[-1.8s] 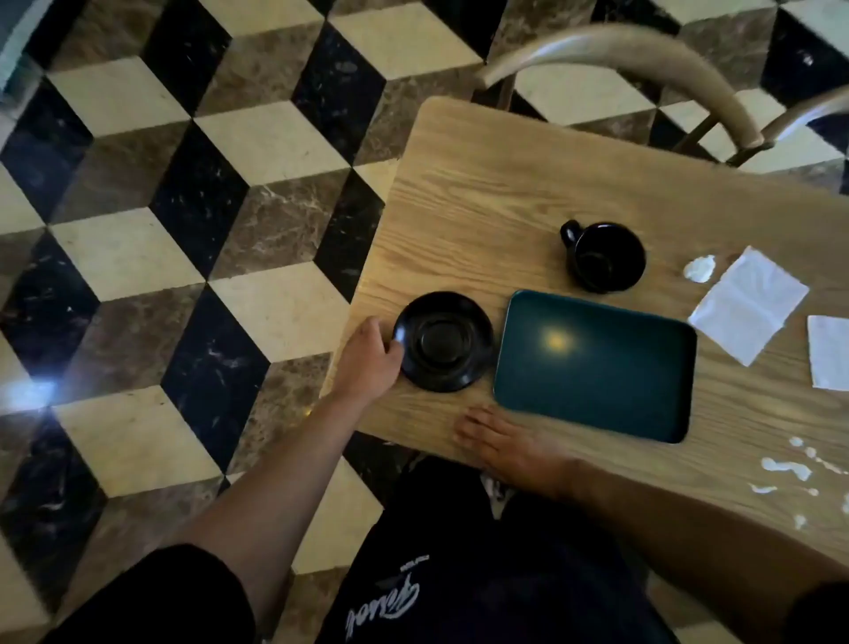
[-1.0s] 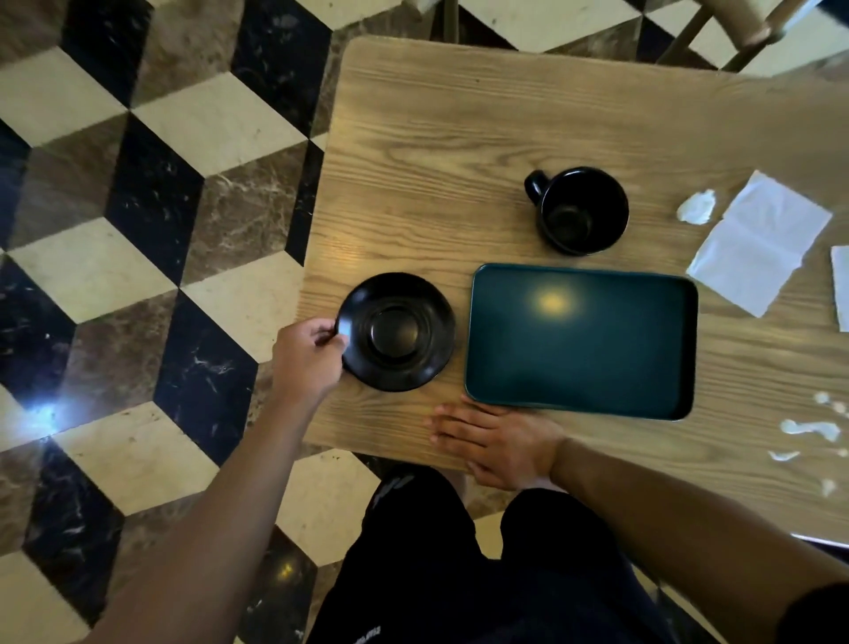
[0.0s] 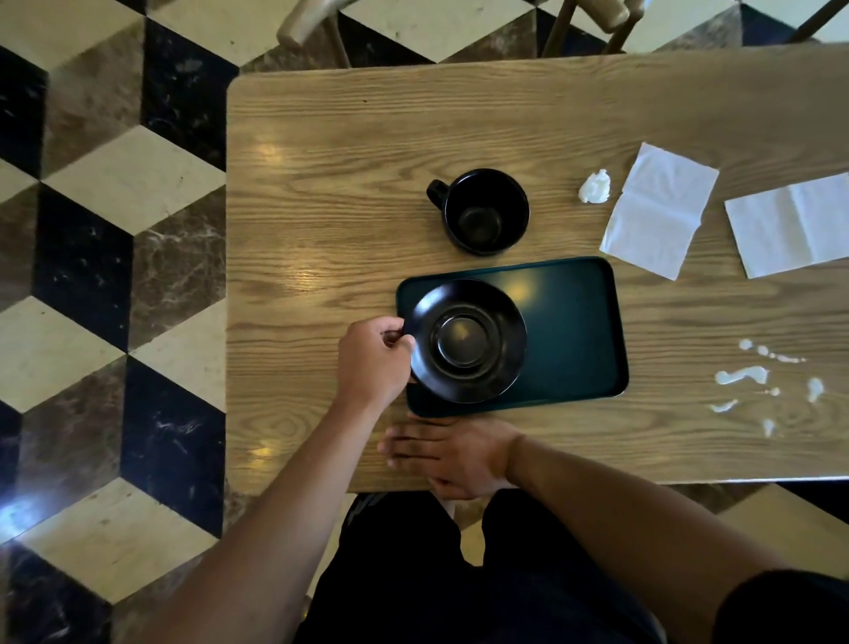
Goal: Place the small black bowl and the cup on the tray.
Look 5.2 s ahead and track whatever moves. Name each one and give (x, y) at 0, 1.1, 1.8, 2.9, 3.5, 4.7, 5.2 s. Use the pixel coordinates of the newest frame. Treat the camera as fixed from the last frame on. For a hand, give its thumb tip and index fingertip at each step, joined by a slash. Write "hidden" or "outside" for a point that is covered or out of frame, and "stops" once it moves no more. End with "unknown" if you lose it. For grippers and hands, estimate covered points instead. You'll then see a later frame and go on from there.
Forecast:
small black bowl: (464, 341) (459, 344) (456, 346) (457, 358) stops
black cup: (486, 211) (486, 211) (486, 211) (486, 211) (486, 211) (544, 288) (535, 287)
left hand: (412, 338)/(409, 325) (404, 337)/(395, 325) (396, 343)/(396, 357) (367, 274)/(363, 262) (427, 207)/(402, 169) (425, 199)/(401, 165) (424, 200)/(400, 165)
right hand: (425, 472)/(391, 447) (424, 472)/(391, 448) (425, 475)/(391, 447) (416, 472)/(405, 459) (463, 249)/(523, 172) (517, 331)/(565, 239) (513, 330)/(557, 234)

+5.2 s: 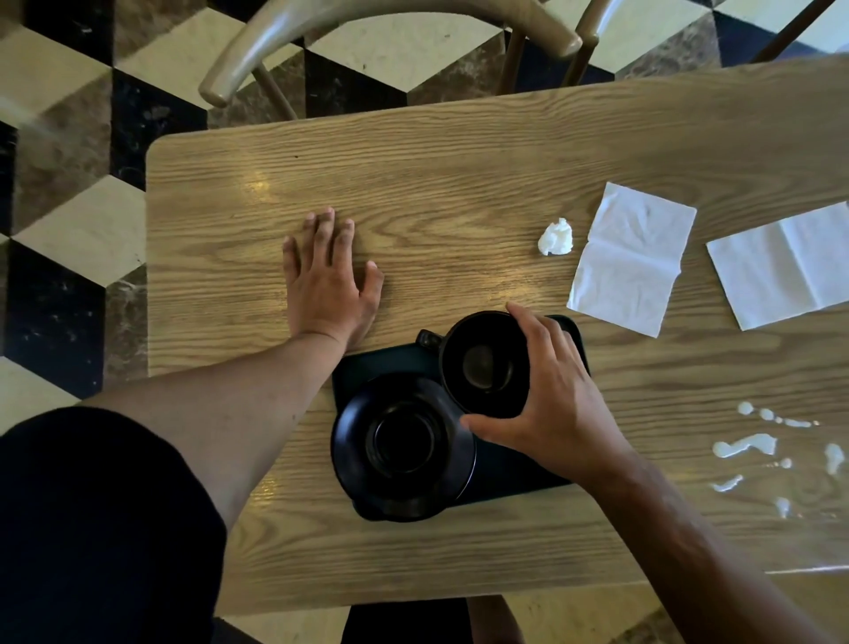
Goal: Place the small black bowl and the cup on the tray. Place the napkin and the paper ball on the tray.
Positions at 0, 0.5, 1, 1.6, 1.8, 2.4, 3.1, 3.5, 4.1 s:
black cup: (490, 364) (471, 367) stops
white paper napkin: (633, 259) (633, 259) (633, 259) (633, 259) (628, 258) (691, 306) (543, 444) (534, 433) (544, 438)
left hand: (367, 261)/(340, 223) (365, 263)/(338, 225) (366, 264)/(340, 225) (431, 260)/(422, 209) stops
right hand: (463, 422)/(510, 302) (447, 433)/(491, 294) (563, 339)/(561, 310) (657, 277)/(655, 253) (645, 275)/(651, 255) (709, 313)/(704, 311) (554, 401)/(547, 394) (550, 441)/(556, 414) (675, 350)/(676, 340)

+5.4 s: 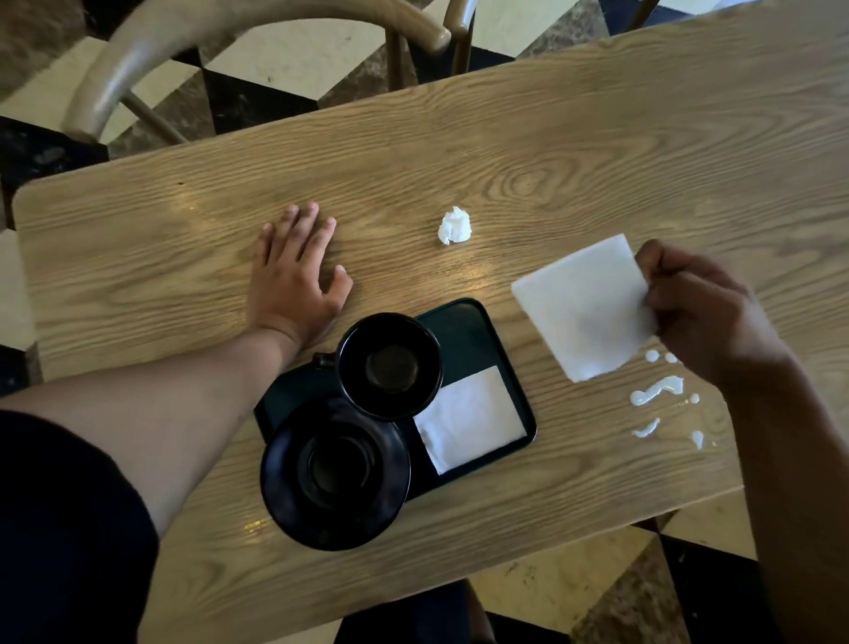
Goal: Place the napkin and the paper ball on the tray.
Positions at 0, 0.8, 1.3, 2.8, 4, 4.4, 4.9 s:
white paper napkin: (585, 307) (473, 434) (471, 419) (472, 416) (472, 416) (472, 416) (466, 422)
crumpled white paper ball: (455, 226) (455, 226) (455, 226) (447, 233) (467, 358) stops
right hand: (644, 302)/(646, 298) (467, 394)/(460, 395) (475, 379)/(468, 376) (445, 233)/(448, 227) (506, 375)/(503, 359) (502, 370)/(493, 352) (514, 394)/(512, 393)

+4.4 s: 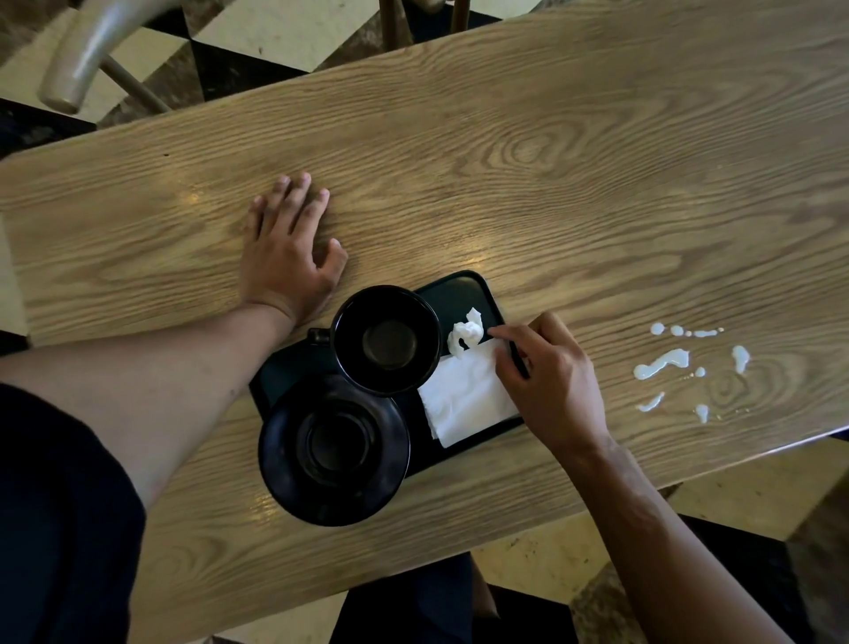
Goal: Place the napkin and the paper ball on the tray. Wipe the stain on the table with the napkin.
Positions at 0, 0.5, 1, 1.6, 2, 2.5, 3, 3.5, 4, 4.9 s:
white paper napkin: (470, 393) (466, 398) (570, 282) (557, 275) (554, 279) (663, 316) (812, 364) (772, 314) (720, 298) (734, 157)
left hand: (331, 239)/(315, 191) (331, 240)/(315, 191) (329, 241)/(315, 192) (330, 241)/(314, 192) (421, 189)/(409, 151) (601, 222)/(605, 175) (606, 223)/(621, 182) stops
right hand: (503, 345)/(494, 327) (515, 369)/(513, 368) (612, 319)/(623, 315) (540, 292)/(561, 270) (559, 290)/(562, 276) (683, 325)/(693, 313) (820, 376)/(817, 361) (772, 323)/(768, 304) (734, 309)/(719, 292) (749, 170)/(735, 149)

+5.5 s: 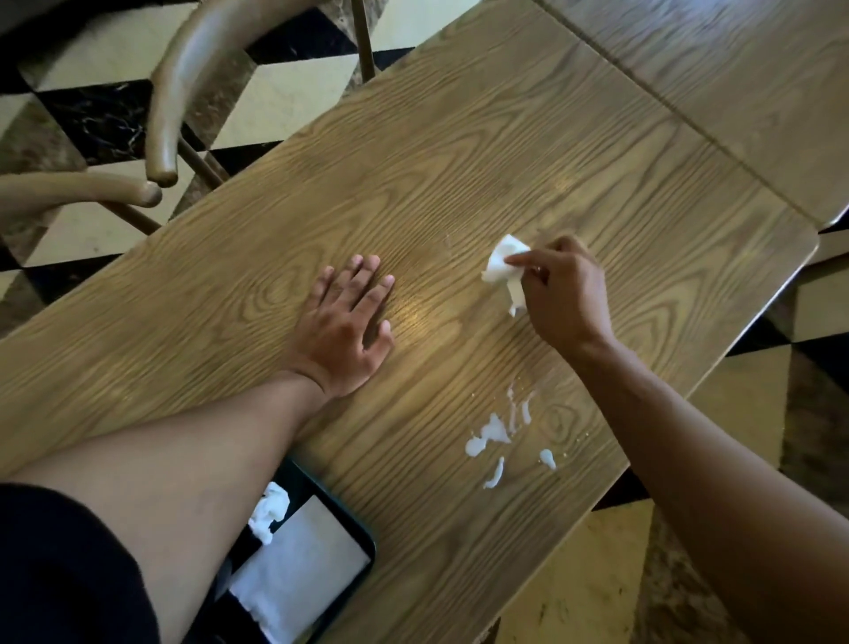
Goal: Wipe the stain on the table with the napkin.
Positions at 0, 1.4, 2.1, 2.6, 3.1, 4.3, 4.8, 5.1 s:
white paper napkin: (507, 267) (538, 325) (602, 409) (519, 401) (516, 456) (450, 363) (455, 441) (489, 370)
right hand: (529, 268)/(507, 256) (547, 334)/(539, 322) (609, 418)/(605, 402) (513, 395)/(511, 381) (531, 453)/(517, 452) (462, 368)/(446, 368) (479, 409)/(461, 410) (497, 382)/(492, 369)

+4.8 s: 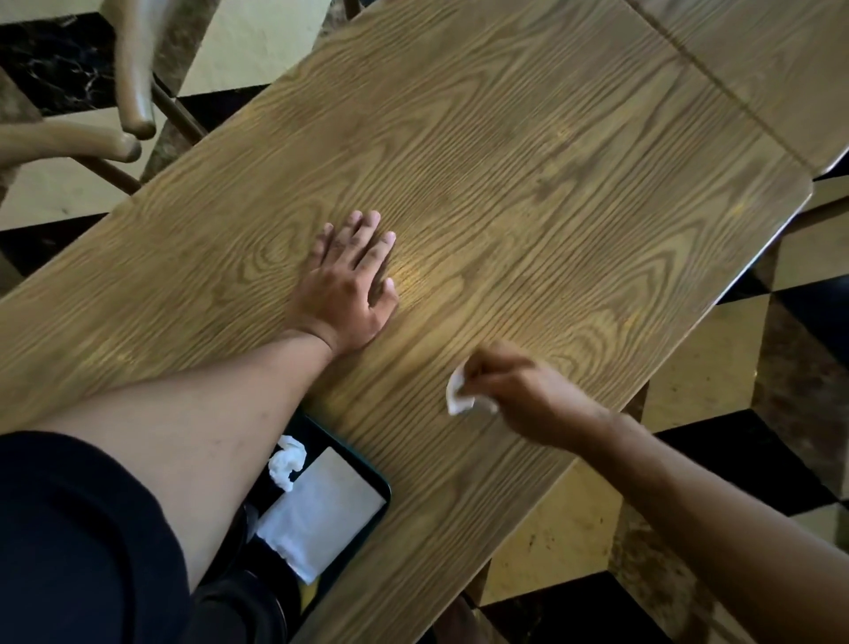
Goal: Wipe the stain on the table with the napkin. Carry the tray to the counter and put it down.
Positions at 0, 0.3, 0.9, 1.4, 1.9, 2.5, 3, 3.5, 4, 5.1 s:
white paper napkin: (462, 392) (493, 322) (471, 416) (531, 408) (471, 336) (308, 404) (262, 407) (278, 398) stops
left hand: (386, 278)/(381, 230) (385, 277)/(380, 231) (385, 278)/(380, 233) (429, 309)/(387, 271) (464, 397)/(427, 359) (451, 576)/(420, 538) outside/(369, 604) outside/(354, 618) outside/(352, 621) outside
right hand: (484, 360)/(466, 363) (500, 335)/(495, 323) (483, 437)/(472, 419) (544, 410)/(530, 397) (481, 335)/(464, 348) (307, 419)/(281, 409) (266, 417)/(240, 430) (313, 414)/(294, 391) (358, 447)/(342, 437) (485, 604)/(499, 592)

